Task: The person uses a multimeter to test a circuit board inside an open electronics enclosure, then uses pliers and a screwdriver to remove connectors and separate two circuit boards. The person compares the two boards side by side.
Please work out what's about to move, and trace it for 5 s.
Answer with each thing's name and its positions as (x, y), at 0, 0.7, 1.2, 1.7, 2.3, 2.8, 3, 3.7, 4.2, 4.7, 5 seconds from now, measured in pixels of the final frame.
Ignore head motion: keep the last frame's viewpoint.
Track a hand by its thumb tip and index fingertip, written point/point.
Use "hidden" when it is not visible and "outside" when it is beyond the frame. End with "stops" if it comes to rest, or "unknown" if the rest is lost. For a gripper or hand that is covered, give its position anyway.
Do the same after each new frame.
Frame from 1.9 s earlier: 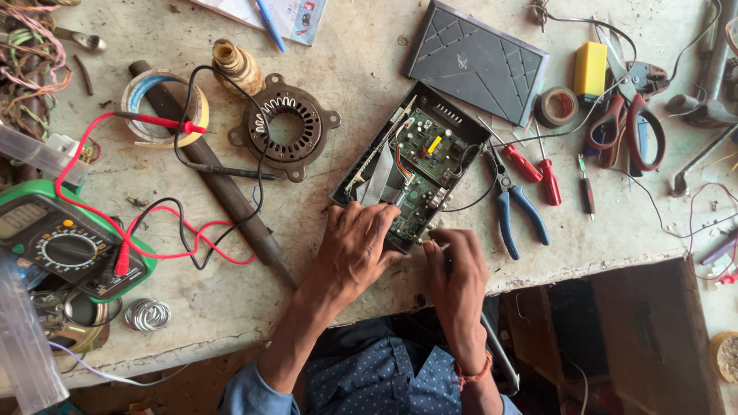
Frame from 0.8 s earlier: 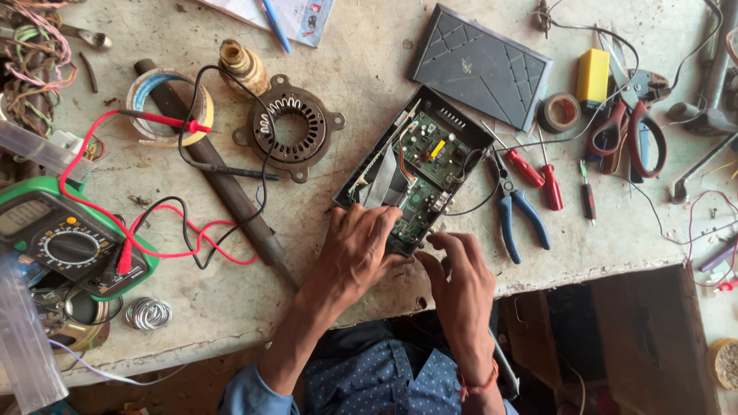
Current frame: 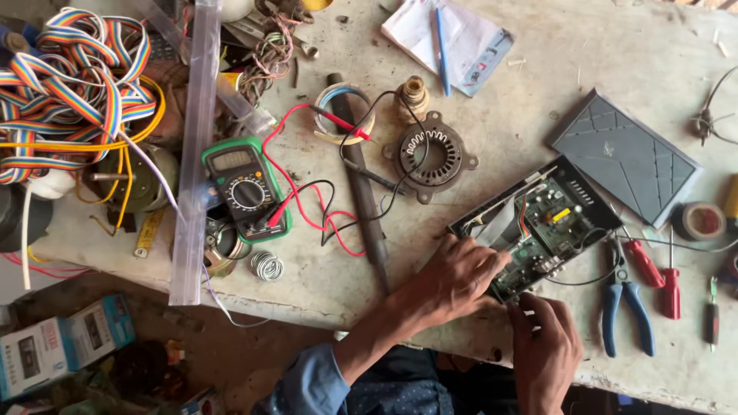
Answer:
open black electronics enclosure with circuit boards: (535, 228) (534, 231) (514, 229) (512, 228) (506, 225) (506, 224) (507, 224) (509, 221) stops
left hand: (493, 309)/(502, 257) (492, 312)/(502, 259) (472, 309)/(486, 258) (468, 309)/(484, 257) (463, 307)/(479, 256) (463, 309)/(477, 256) (470, 310)/(479, 256) (466, 305)/(478, 255) (475, 305)/(480, 256) stops
right hand: (514, 307)/(524, 300) (510, 310)/(521, 302) (494, 306)/(504, 299) (490, 307)/(501, 299) (484, 306)/(497, 298) (494, 311)/(501, 303) (531, 307)/(550, 302) (486, 303)/(499, 292) (487, 299)/(504, 287) (485, 298)/(500, 289) (525, 307)/(538, 301)

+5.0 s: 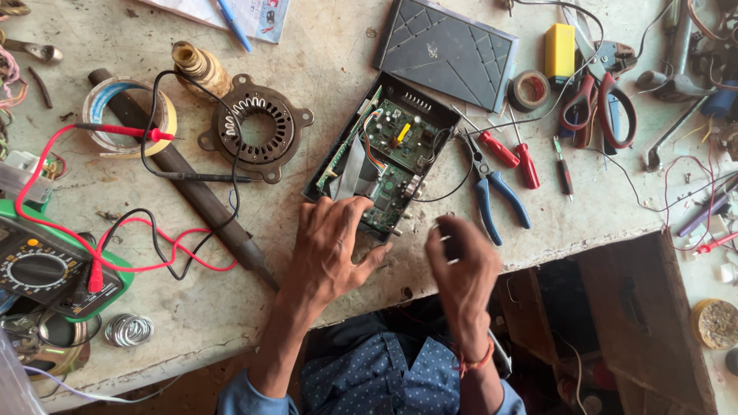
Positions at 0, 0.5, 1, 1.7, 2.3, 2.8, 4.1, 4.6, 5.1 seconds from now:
open black electronics enclosure with circuit boards: (383, 156) (374, 151) (373, 149) (377, 141) (378, 142) (383, 147) (384, 155) (389, 158) (385, 165)
blue-handled pliers: (489, 182) (489, 182) (503, 195) (388, 266) (395, 255) (415, 247) (407, 269) (504, 237) (475, 189)
left hand: (387, 246)/(368, 202) (386, 243)/(357, 182) (383, 226)/(346, 175) (354, 193)/(341, 164) (357, 194)/(343, 166) (356, 195)/(343, 164) (359, 204)/(346, 173) (367, 215)/(353, 177) (374, 229)/(354, 187)
right hand: (433, 230)/(442, 219) (463, 212)/(497, 194) (502, 209)/(499, 214) (428, 284)/(393, 307) (433, 260)/(405, 290) (455, 243)/(428, 269) (446, 278)/(420, 295) (496, 262)/(509, 245) (417, 232)/(435, 220)

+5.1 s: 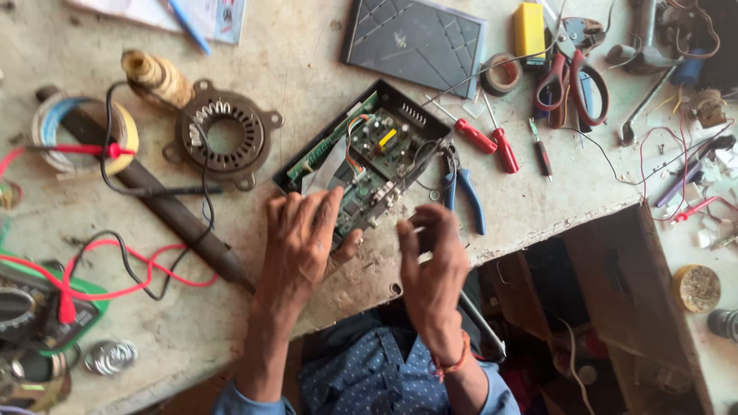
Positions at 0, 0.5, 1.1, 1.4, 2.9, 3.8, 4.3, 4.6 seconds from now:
left hand: (360, 228)/(335, 186) (373, 248)/(335, 185) (352, 240)/(344, 187) (379, 255)/(346, 188) (378, 258)/(346, 191) (383, 255)/(349, 191) (379, 254)/(345, 188) (350, 236)/(343, 190)
right hand: (404, 226)/(421, 213) (377, 225)/(383, 228) (385, 230)/(389, 223) (386, 228)/(390, 219) (389, 231)/(399, 220) (388, 228)/(395, 220) stops

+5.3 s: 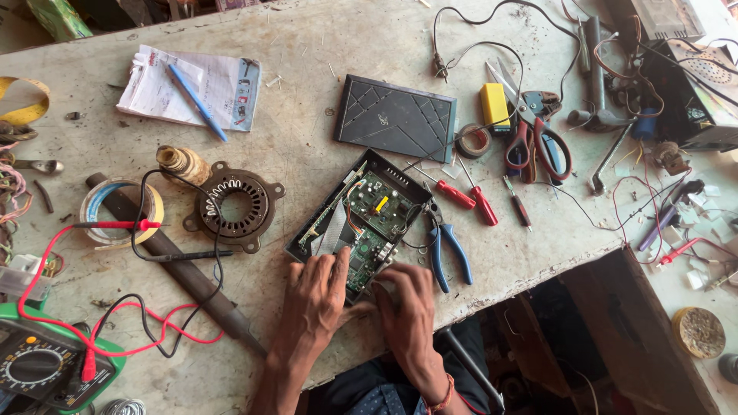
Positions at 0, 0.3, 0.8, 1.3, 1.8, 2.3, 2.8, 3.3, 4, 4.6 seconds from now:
open black electronics enclosure with circuit boards: (360, 225) (359, 225) (363, 224) (365, 222) (352, 223) (329, 222) (320, 217) (343, 224) (365, 225) (368, 223)
left hand: (376, 309)/(343, 246) (340, 284)/(343, 242) (376, 307)/(346, 245) (342, 282)/(346, 240) (367, 306)/(336, 246) (344, 304)/(317, 245) (336, 302)/(304, 245) (357, 308)/(328, 247) (379, 305)/(348, 244) (381, 301)/(349, 241)
right hand: (376, 287)/(382, 276) (379, 286)/(381, 277) (387, 283)/(395, 267) (380, 289)/(390, 277) (370, 289)/(376, 274) (351, 284)/(361, 269) (339, 282)/(349, 265) (361, 291)/(370, 273) (383, 283)/(388, 273) (385, 285)/(393, 272)

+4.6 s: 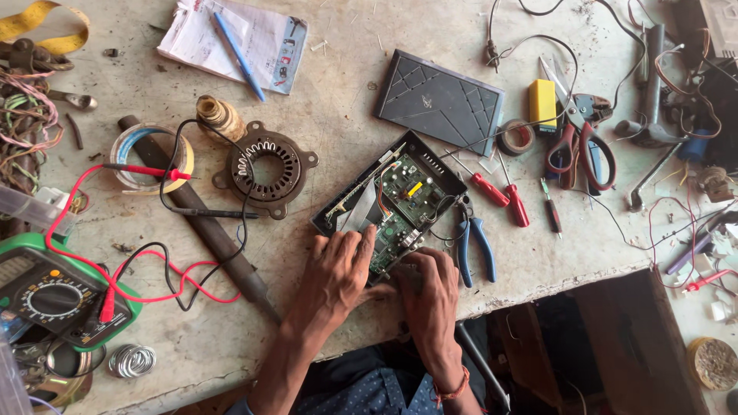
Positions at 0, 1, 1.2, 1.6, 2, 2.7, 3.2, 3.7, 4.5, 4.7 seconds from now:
open black electronics enclosure with circuit boards: (390, 207) (384, 208) (381, 208) (375, 208) (369, 208) (365, 209) (367, 208) (372, 204) (378, 198) (379, 199)
left hand: (392, 287)/(369, 223) (387, 290)/(365, 226) (389, 291)/(362, 225) (376, 291)/(357, 226) (373, 292)/(352, 225) (370, 293)/(346, 226) (378, 290)/(346, 227) (346, 239)/(349, 222) (360, 237)/(357, 227) (359, 230)/(362, 216)
right hand: (397, 272)/(408, 260) (397, 276)/(405, 263) (401, 275)/(407, 260) (381, 276)/(393, 260) (380, 270)/(388, 257) (377, 273)/(387, 256) (405, 262)/(418, 242) (370, 277)/(381, 247) (384, 271)/(390, 247) (387, 271)/(390, 244)

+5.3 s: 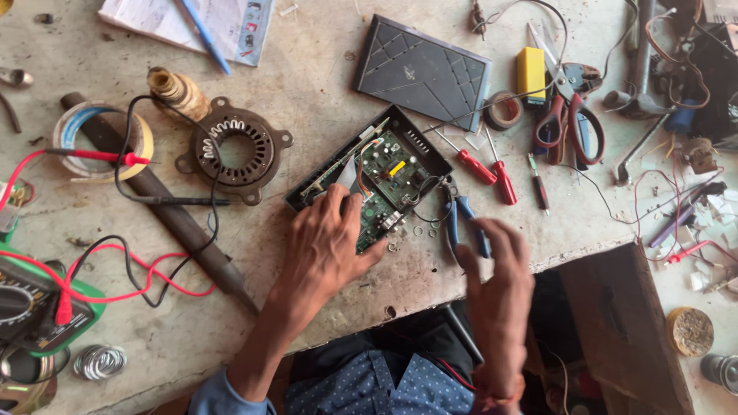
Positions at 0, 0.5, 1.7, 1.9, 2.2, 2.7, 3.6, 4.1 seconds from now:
red-handled screwdriver: (503, 180) hidden (450, 267) stops
left hand: (383, 240)/(354, 202) (394, 236)/(368, 187) (390, 242)/(392, 207) stops
right hand: (461, 248)/(479, 221) (493, 194)/(485, 161) (452, 271)/(446, 262) (451, 270)/(444, 259) (450, 270)/(444, 259) (450, 269)/(446, 259) (449, 273)/(457, 258) (452, 272)/(464, 260)

